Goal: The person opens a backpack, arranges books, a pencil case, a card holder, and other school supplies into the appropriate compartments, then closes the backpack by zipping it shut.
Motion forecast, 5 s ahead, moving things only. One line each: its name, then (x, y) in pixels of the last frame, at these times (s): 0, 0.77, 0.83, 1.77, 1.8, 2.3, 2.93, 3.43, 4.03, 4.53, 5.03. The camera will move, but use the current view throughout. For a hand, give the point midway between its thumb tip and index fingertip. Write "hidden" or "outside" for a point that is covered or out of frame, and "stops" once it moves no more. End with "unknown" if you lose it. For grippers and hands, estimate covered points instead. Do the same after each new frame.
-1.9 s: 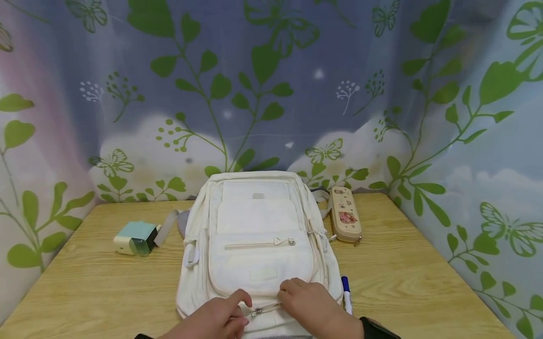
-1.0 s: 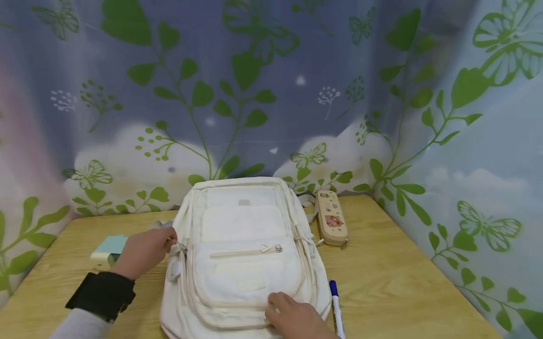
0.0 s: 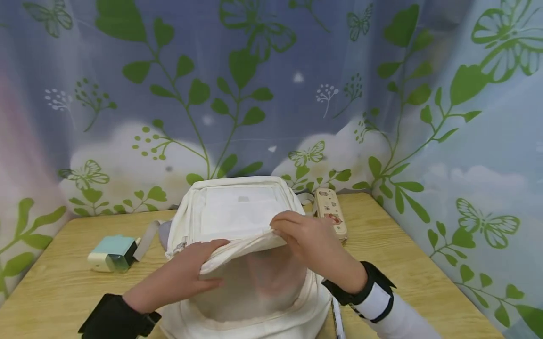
beige pencil case: (331, 213) (328, 210) (328, 211) (315, 248) (314, 251) (228, 253) (206, 260) (207, 268) stops
mint green pencil sharpener: (113, 254) (113, 254) (113, 254) (113, 254) (113, 254) (113, 254) (113, 254) (113, 254) (113, 254) (119, 253) (115, 295)
left hand: (230, 254) (221, 236) (222, 237) (221, 211) (222, 210) (221, 212) (225, 228) (222, 237) (178, 245) (129, 239) (131, 274)
right hand: (273, 230) (323, 216) (323, 218) unknown

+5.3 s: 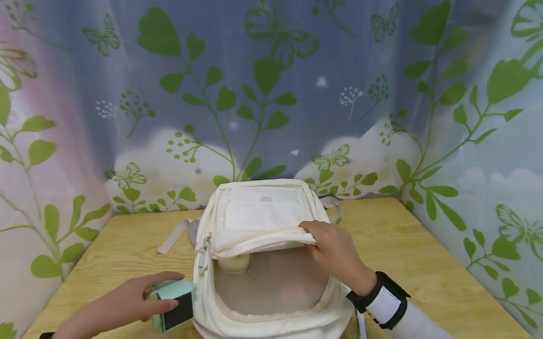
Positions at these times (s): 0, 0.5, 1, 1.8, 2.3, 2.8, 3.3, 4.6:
mint green pencil sharpener: (171, 305) (214, 312) (284, 269) (294, 285) hidden hidden hidden hidden
left hand: (184, 281) (225, 291) (292, 263) (253, 314) (204, 250) (209, 242) (202, 271) (258, 322)
right hand: (302, 230) (303, 229) (297, 228) (304, 255) (296, 292) (289, 290) (285, 288) (264, 305)

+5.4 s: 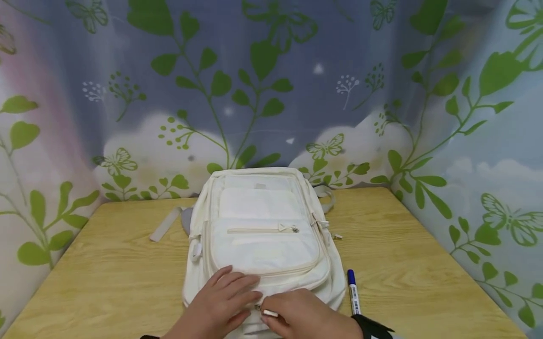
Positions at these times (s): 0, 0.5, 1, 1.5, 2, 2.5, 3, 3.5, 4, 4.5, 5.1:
left hand: (259, 297) (257, 296) (255, 296) (254, 299) (250, 262) (264, 221) (265, 224) unknown
right hand: (266, 316) (310, 297) (340, 248) (320, 216) (311, 220) (311, 222) (316, 232) (308, 267) (273, 274) (271, 276) (279, 266)

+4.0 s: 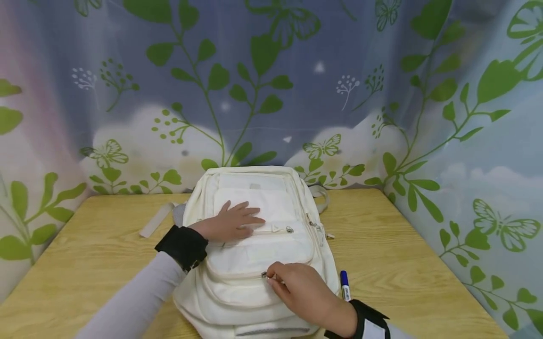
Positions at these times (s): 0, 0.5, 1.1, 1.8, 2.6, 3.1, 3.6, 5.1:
blue-capped white marker: (345, 287) (345, 287) (345, 287) (345, 287) (345, 287) (345, 287) (351, 302) hidden
left hand: (260, 224) (265, 283) (261, 271) (197, 242) (217, 233) (253, 243) (252, 235) (249, 235)
right hand: (268, 275) (266, 277) (274, 267) (277, 268) (279, 253) (330, 240) (341, 282) (271, 237)

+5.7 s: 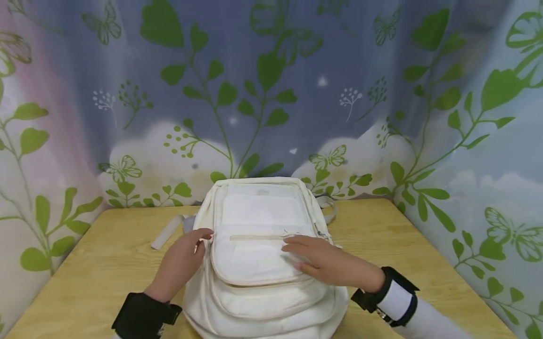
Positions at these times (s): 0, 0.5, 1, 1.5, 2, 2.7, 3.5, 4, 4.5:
left hand: (215, 235) (212, 252) (228, 295) (264, 301) (255, 299) (253, 279) (252, 283) (216, 254) (219, 253)
right hand: (288, 255) (270, 260) unknown

